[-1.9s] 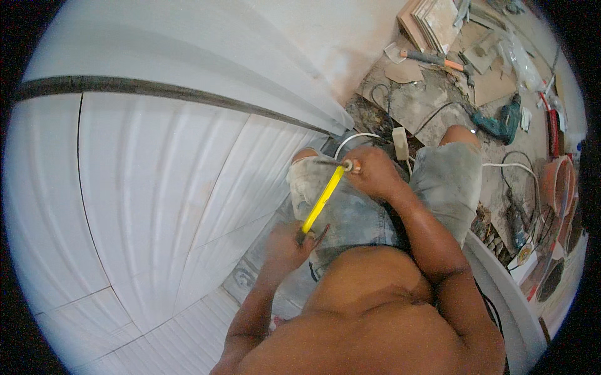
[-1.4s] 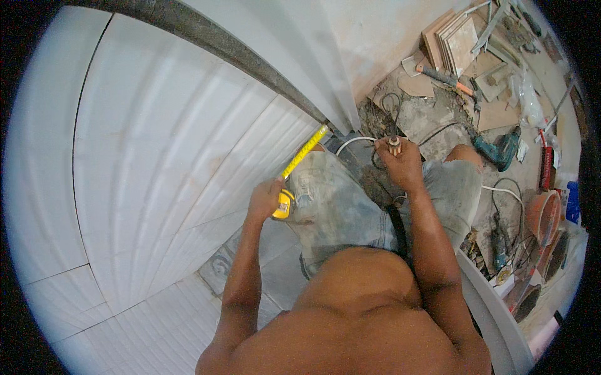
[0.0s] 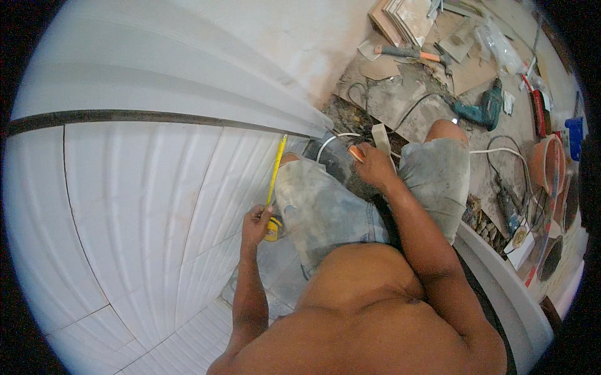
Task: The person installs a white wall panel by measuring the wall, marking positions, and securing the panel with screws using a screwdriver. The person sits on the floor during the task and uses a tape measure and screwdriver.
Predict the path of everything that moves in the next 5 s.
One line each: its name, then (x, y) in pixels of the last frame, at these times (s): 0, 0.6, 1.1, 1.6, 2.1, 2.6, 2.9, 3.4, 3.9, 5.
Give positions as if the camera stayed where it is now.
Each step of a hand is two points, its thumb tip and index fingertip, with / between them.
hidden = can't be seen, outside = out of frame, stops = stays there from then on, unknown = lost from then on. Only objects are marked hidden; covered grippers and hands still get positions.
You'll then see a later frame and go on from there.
yellow and black tape measure: (271, 229) (275, 234) hidden hidden hidden hidden hidden (289, 242) stops
orange-handled screwdriver: (355, 152) (347, 158) (360, 133) (428, 115) (435, 127) (428, 120) (433, 116) (488, 200) (541, 193) (418, 205)
left hand: (269, 207)/(270, 214) (271, 221)/(262, 221) (201, 127)/(171, 129) (161, 174)/(136, 175) (154, 223)/(118, 229) (172, 180)/(135, 177) (210, 122)/(193, 128) (231, 102)/(211, 111) (204, 124)/(222, 120) (192, 152)/(215, 143)
right hand: (356, 161)/(358, 149) (355, 168)/(356, 160) (368, 148)/(372, 138) (421, 114)/(430, 119) (423, 126)/(432, 129) (417, 121)/(428, 124) (421, 118)/(425, 125) (470, 199)/(476, 196) (540, 191)/(544, 174) (417, 212)/(413, 203)

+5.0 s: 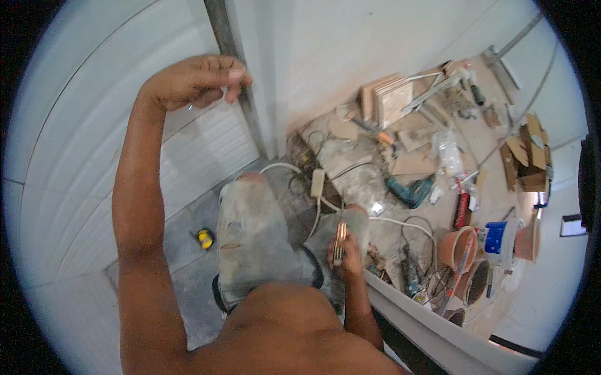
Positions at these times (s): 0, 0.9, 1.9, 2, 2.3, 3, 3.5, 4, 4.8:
orange-handled screwdriver: (341, 234) (292, 178) (293, 176) (292, 176) (293, 174) (297, 175) stops
left hand: (238, 75)/(241, 87) (224, 48)/(228, 94) (253, 111)/(257, 123) (262, 138)/(263, 144) (281, 161)/(282, 165) (286, 152)/(286, 151) (293, 156)/(292, 162) stops
right hand: (340, 239)/(337, 233) (294, 184)/(295, 175) (290, 183)/(297, 172) (290, 182)/(296, 172) (291, 181)/(297, 172) (295, 180)/(296, 175) (299, 174)/(301, 170) (310, 185)/(312, 181) (315, 188)/(308, 189)

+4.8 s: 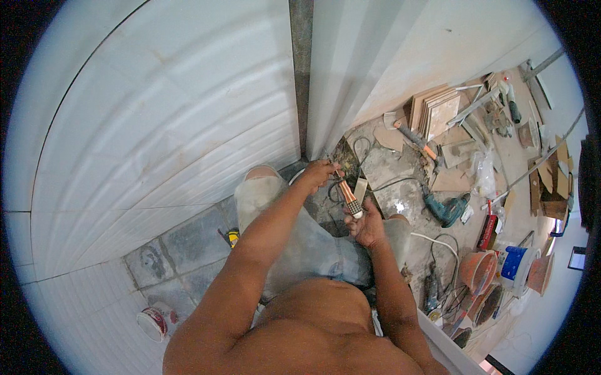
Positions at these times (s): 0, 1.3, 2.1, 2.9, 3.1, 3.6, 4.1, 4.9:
left hand: (338, 164)/(339, 169) (329, 155)/(334, 163) (333, 156)/(335, 166) (338, 159)/(340, 172) (339, 158)/(339, 172) (335, 153)/(339, 167) stops
right hand: (360, 205)/(352, 205) (354, 205)/(355, 204) (356, 195)/(347, 194) (350, 196)/(357, 189) (351, 195)/(353, 193) (363, 195)/(349, 199) stops

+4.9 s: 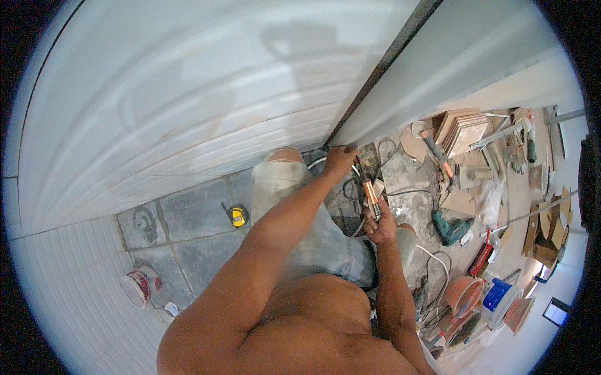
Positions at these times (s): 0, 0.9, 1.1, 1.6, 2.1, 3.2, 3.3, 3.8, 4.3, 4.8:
left hand: (356, 151)/(354, 156) (357, 158)/(360, 165) (357, 159)/(361, 165) (359, 155)/(360, 165) (360, 156)/(360, 163) (363, 151)/(339, 137) (363, 150)/(340, 134) (358, 148)/(342, 131) (359, 150)/(345, 141) (355, 147)/(341, 142)
right hand: (383, 198)/(370, 200) (365, 199)/(370, 194) (366, 197)/(373, 192) (363, 197)/(363, 197) (373, 193)/(372, 191) stops

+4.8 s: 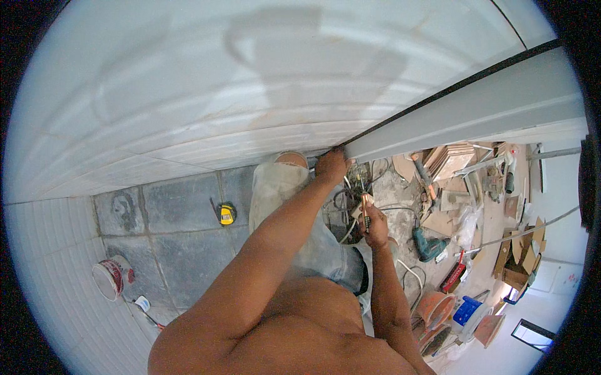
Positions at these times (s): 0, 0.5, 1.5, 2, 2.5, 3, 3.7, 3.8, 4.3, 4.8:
orange-handled screwdriver: (366, 202) (366, 201) (354, 200) (352, 197) (353, 200) (346, 206) (345, 215) (344, 216) (341, 205) (358, 202)
left hand: (353, 161)/(340, 154) (354, 162)/(339, 153) (349, 169)/(350, 178) (348, 166)/(349, 173) (362, 89)/(356, 67) unknown
right hand: (370, 203)/(362, 210) (366, 203)/(360, 209) (360, 205)/(351, 206) (358, 204)/(351, 205) (354, 207)/(356, 205) (348, 212)/(349, 212) (352, 214)/(338, 215) (352, 216)/(336, 217) (345, 203)/(334, 210) (358, 199)/(355, 204)

